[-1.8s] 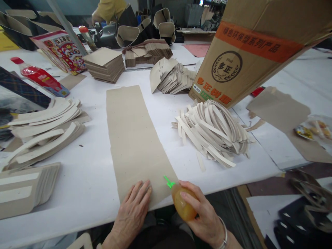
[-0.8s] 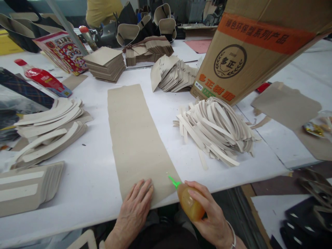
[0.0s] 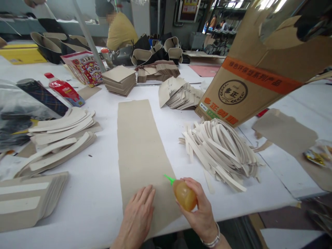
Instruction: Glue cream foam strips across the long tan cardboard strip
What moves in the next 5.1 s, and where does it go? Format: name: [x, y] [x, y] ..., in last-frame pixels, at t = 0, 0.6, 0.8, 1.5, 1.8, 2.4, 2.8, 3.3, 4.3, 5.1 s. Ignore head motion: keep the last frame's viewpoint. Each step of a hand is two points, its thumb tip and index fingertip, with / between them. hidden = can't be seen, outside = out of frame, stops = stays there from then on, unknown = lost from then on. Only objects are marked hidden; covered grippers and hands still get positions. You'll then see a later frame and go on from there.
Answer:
amber glue bottle with green nozzle: [184, 194] [179, 192] [183, 179] [172, 163] [171, 165] [166, 145] [164, 144] [165, 131] [162, 117] [154, 115]
left hand: [148, 206]/[156, 191] [145, 198]/[154, 187] [145, 198]/[154, 187] [145, 178]/[152, 164] [144, 178]/[152, 164] [143, 157]/[147, 146] [142, 157]/[147, 146] [140, 142]/[142, 132] [139, 130]/[141, 122] [142, 131]/[142, 122]
right hand: [182, 200]/[186, 184] [179, 198]/[182, 182] [181, 181]/[190, 172] [171, 167]/[174, 154] [170, 170]/[173, 156] [164, 149]/[169, 137] [163, 149]/[164, 136] [162, 133]/[169, 125] [159, 118]/[166, 113] [154, 119]/[154, 109]

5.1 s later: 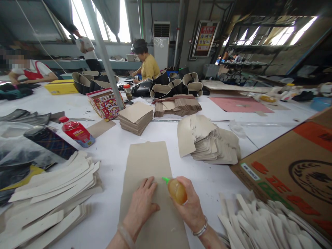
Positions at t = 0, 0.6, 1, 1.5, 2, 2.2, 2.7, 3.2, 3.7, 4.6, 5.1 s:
amber glue bottle with green nozzle: [177, 190] [183, 169] [174, 166] [181, 159] [173, 151] [171, 150] [177, 148] [169, 153] [144, 153] [148, 150] [143, 169]
left hand: [156, 207]/[157, 187] [157, 191]/[155, 167] [158, 195]/[155, 167] [157, 195]/[155, 167] [157, 196]/[155, 167] [158, 196]/[155, 167] [158, 196]/[155, 167] [148, 185]/[143, 162] [125, 179]/[129, 166] [122, 179]/[128, 167] [119, 191]/[129, 181]
right hand: [176, 195]/[178, 180] [178, 171]/[187, 161] [172, 170]/[175, 158] [177, 159]/[185, 154] [170, 154]/[176, 145] [168, 153]/[173, 143] [175, 146]/[179, 143] [169, 151]/[174, 148] [141, 157]/[147, 145] [143, 151]/[154, 145] [140, 175]/[146, 161]

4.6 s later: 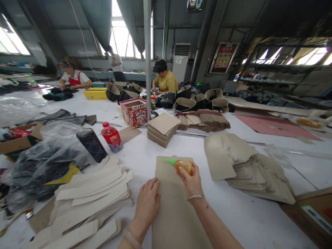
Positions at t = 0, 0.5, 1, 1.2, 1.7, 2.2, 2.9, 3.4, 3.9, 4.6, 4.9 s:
amber glue bottle with green nozzle: [183, 167] [182, 190] [180, 192] [185, 187] [190, 218] [189, 223] outside outside outside outside outside
left hand: [156, 196]/[160, 183] [153, 209]/[162, 200] [152, 210]/[162, 199] [151, 212]/[161, 201] [151, 243]/[163, 232] [150, 245]/[163, 232] outside outside outside outside outside
right hand: [181, 168]/[188, 161] [179, 196]/[183, 180] [177, 197]/[181, 181] [184, 188]/[191, 179] [188, 226]/[195, 204] [184, 231]/[190, 208] outside/[210, 232] outside outside/[210, 246] outside outside

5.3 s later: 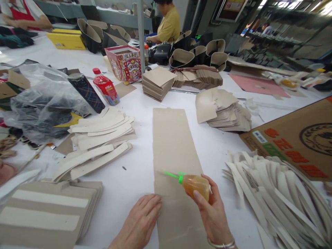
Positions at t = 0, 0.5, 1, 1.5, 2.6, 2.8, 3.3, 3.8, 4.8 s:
amber glue bottle with green nozzle: [196, 187] [190, 219] [189, 227] outside outside outside outside outside outside
left hand: [155, 213]/[164, 205] [162, 239]/[170, 229] [162, 241]/[169, 229] outside outside outside outside outside outside
right hand: [196, 191]/[202, 177] [189, 229]/[193, 207] [191, 234]/[192, 212] outside/[214, 238] outside outside outside outside outside

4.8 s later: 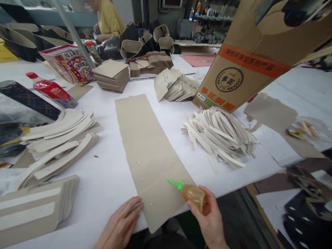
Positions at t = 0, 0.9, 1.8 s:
amber glue bottle with green nozzle: [193, 196] [183, 177] [163, 181]
left hand: [136, 220]/[144, 206] [130, 204]/[135, 191] [129, 196]/[136, 183]
right hand: [190, 203]/[199, 188] [183, 180]/[190, 171] [160, 183]/[170, 173]

